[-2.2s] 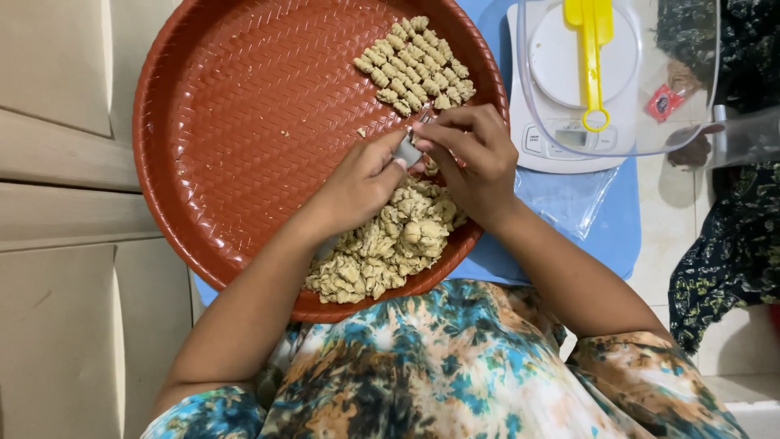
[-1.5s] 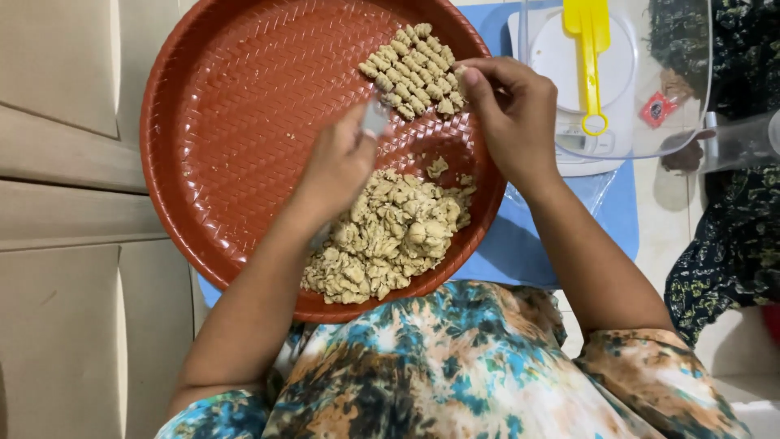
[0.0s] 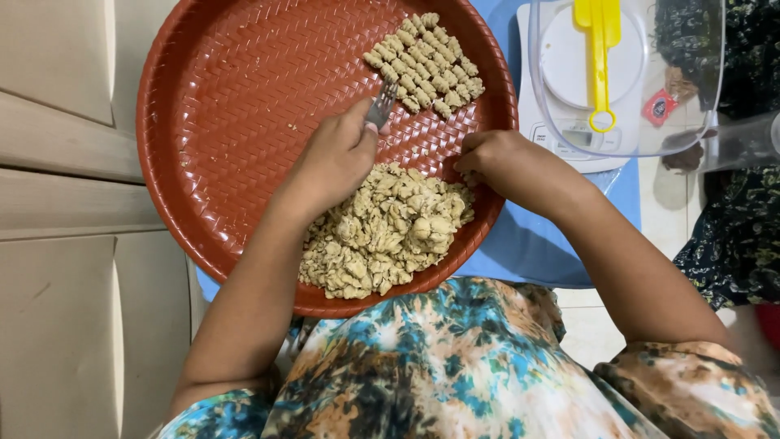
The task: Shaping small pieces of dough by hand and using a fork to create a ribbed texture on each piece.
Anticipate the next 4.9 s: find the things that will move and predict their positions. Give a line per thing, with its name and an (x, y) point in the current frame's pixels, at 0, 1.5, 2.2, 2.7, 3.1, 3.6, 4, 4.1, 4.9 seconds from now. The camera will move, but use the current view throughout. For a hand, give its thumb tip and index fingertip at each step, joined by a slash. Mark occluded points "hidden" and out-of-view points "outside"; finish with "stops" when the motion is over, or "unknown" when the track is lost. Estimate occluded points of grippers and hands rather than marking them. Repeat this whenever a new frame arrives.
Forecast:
metal fork: (361, 146) (380, 160) (380, 155) (379, 158) (359, 166) (373, 170) (359, 170) (359, 171) (360, 157)
small dough piece: hidden hidden (417, 129) (424, 126) (430, 133) (426, 128) (418, 135) (423, 139) (409, 108)
left hand: (375, 149)/(387, 131) (394, 161)/(410, 154) (402, 153)/(419, 165) (415, 150)/(419, 168) (420, 161)/(405, 178) (417, 154)/(415, 171) (416, 143)/(395, 175) (423, 146)/(396, 178) (407, 126)/(394, 162)
right hand: (469, 183)/(461, 180) (418, 123)/(409, 126) (423, 119)/(417, 132) (419, 141)/(425, 89) (413, 133)/(420, 142) (441, 101)/(421, 120) (425, 117)/(427, 125) (429, 121)/(429, 133) (435, 143)/(441, 124)

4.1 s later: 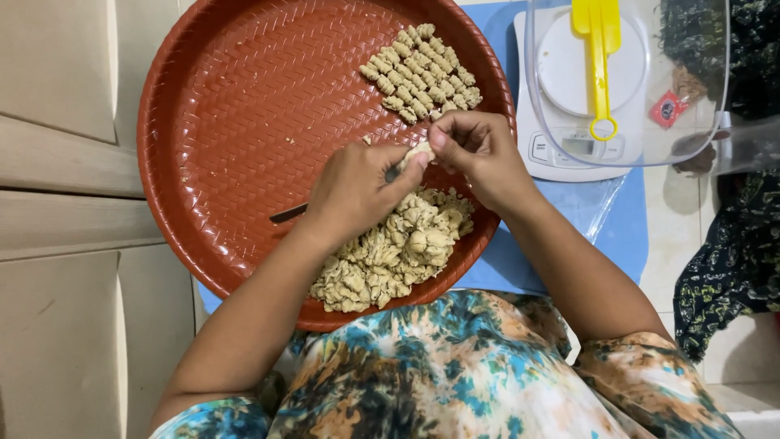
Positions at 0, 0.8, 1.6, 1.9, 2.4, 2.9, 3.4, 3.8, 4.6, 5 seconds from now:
metal fork: (353, 185) (354, 172) (352, 182) (358, 179) (363, 181) (356, 184) (372, 181) (372, 186) (364, 182) (343, 185)
small dough piece: (418, 152) (402, 123) (419, 136) (425, 140) (418, 138) (421, 155) (414, 129) (409, 120) (398, 111) (401, 166)
left hand: (417, 160)/(392, 192) (400, 141)/(388, 176) (414, 175)/(415, 176) (408, 172)/(420, 161) (408, 172)/(411, 179) (408, 182)/(423, 170) (399, 144)/(404, 182) (407, 135)/(419, 175) (400, 116)/(412, 166) (409, 181)/(384, 199)
right hand: (424, 134)/(425, 145) (431, 156)/(437, 136) (416, 139)/(417, 142) (408, 150)/(408, 130) (416, 141)/(407, 138) (419, 135)/(418, 136) (416, 143)/(433, 119) (408, 152)/(410, 152) (405, 169)/(411, 167) (414, 157)/(410, 148)

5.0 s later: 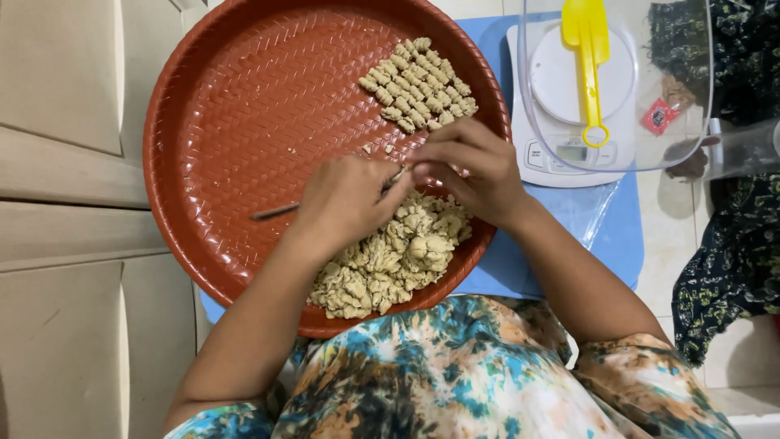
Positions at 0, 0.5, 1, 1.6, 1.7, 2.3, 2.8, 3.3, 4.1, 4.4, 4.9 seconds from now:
metal fork: (344, 193) (334, 194) (355, 195) (359, 200) (357, 198) (365, 195) (366, 194) (355, 187) (369, 197) (377, 198) (378, 199)
small dough piece: (400, 174) (417, 187) (435, 201) (418, 172) (420, 173) (418, 150) (408, 140) (395, 131) (417, 146) (419, 151) (418, 156)
left hand: (408, 189)/(384, 206) (404, 212)/(375, 214) (430, 214)/(400, 220) (402, 182)/(400, 204) (405, 186)/(401, 202) (405, 182)/(404, 207) (422, 148)/(401, 201) (400, 139)/(379, 198) (423, 148)/(388, 211) (418, 151)/(400, 211) (410, 151)/(404, 211)
right hand: (412, 165)/(408, 157) (406, 180)/(413, 188) (417, 170)/(420, 162) (416, 157)/(420, 158) (421, 149)/(421, 160) (412, 156)/(416, 167) (411, 160)/(412, 157) (407, 177)/(399, 174) (418, 152)/(417, 160) (423, 149)/(418, 159) (428, 139)/(428, 145)

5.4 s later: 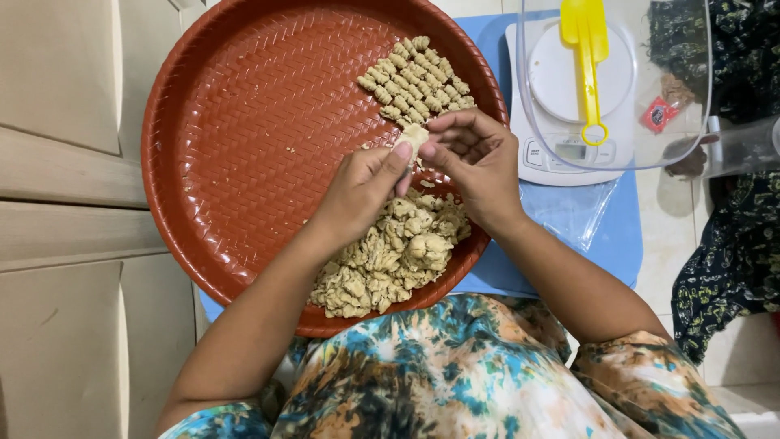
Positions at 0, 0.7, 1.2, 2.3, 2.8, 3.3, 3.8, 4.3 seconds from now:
small dough piece: (412, 139) (419, 146) (417, 136) (419, 144) (428, 171) (435, 165) (425, 169) (423, 174)
left hand: (405, 149)/(402, 201) (408, 149)/(407, 202) (407, 166)/(420, 191) (409, 160)/(421, 183) (426, 180)/(423, 206) (422, 173)/(413, 215) (414, 162)/(406, 218) (422, 172)/(405, 219)
right hand: (423, 144)/(432, 124) (454, 126)/(453, 118) (419, 154)/(428, 152) (417, 154)/(422, 148) (426, 144)/(427, 154) (436, 131)/(424, 137) (419, 164)/(424, 120) (425, 149)/(416, 149)

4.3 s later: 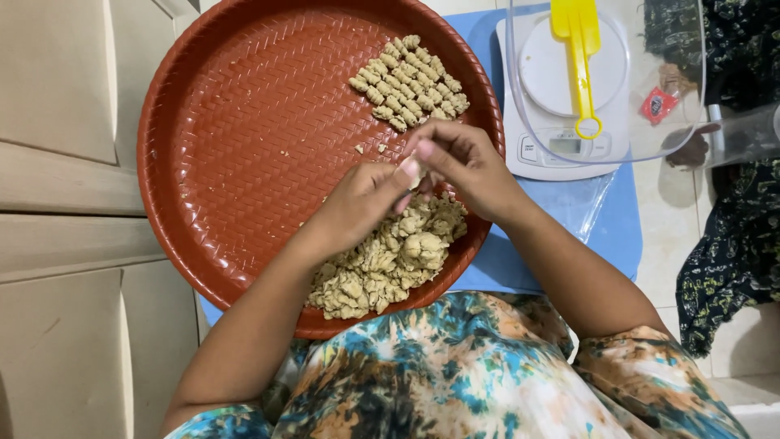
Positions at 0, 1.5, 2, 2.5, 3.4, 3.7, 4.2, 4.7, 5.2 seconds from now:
metal fork: (370, 209) (368, 203) (345, 192) (350, 192) (381, 198) (390, 203) (398, 203) stops
small dough piece: (414, 173) (420, 164) (407, 179) (416, 184) (386, 122) (399, 127) (410, 129) stops
left hand: (413, 172)/(397, 219) (418, 175)/(398, 215) (419, 180)/(377, 205) (424, 188)/(381, 211) (389, 164)/(419, 151) (398, 179)/(423, 162) (408, 174)/(431, 165) (407, 172)/(430, 164) (411, 177)/(431, 170)
right hand: (415, 149)/(406, 149) (428, 143)/(421, 142) (417, 160)/(414, 161) (423, 155)/(419, 170) (404, 185)/(404, 177) (398, 167)/(404, 152) (422, 137)/(417, 140) (408, 140)/(403, 135) (413, 135)/(415, 133)

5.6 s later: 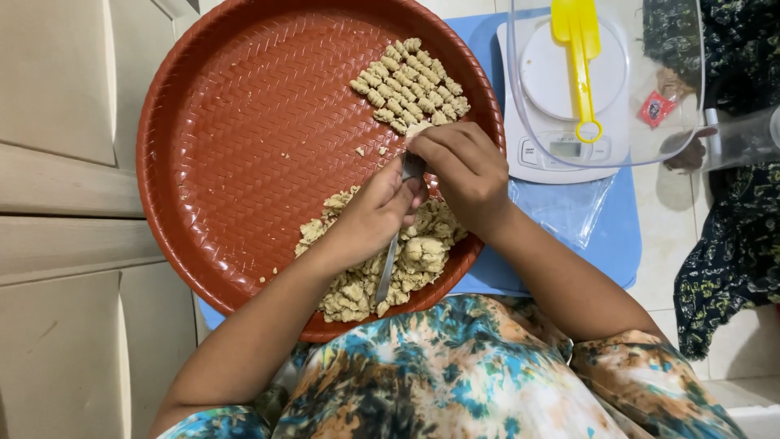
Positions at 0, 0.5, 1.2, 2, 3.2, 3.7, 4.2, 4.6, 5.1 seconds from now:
metal fork: (400, 212) (400, 215) (400, 220) (394, 221) (378, 201) (350, 169) (324, 164) (316, 161) (324, 168)
small dough piece: (417, 132) (413, 133) (415, 136) (427, 132) (453, 104) hidden hidden hidden (433, 151)
left hand: (413, 186)/(431, 181) (413, 187)/(431, 183) (411, 188)/(433, 178) (413, 191)/(439, 187) (404, 164)/(422, 159) (352, 140)/(377, 122) (329, 131)/(350, 107) (318, 130)/(340, 107) (342, 145)/(368, 132)
right hand: (407, 156)/(410, 146) (412, 137)/(409, 135) (419, 129)/(416, 125) (414, 140)/(422, 126) (458, 101)/(449, 78) (421, 127)/(421, 112) (397, 135)/(387, 136) (390, 177)/(370, 177) (442, 194)/(434, 192)

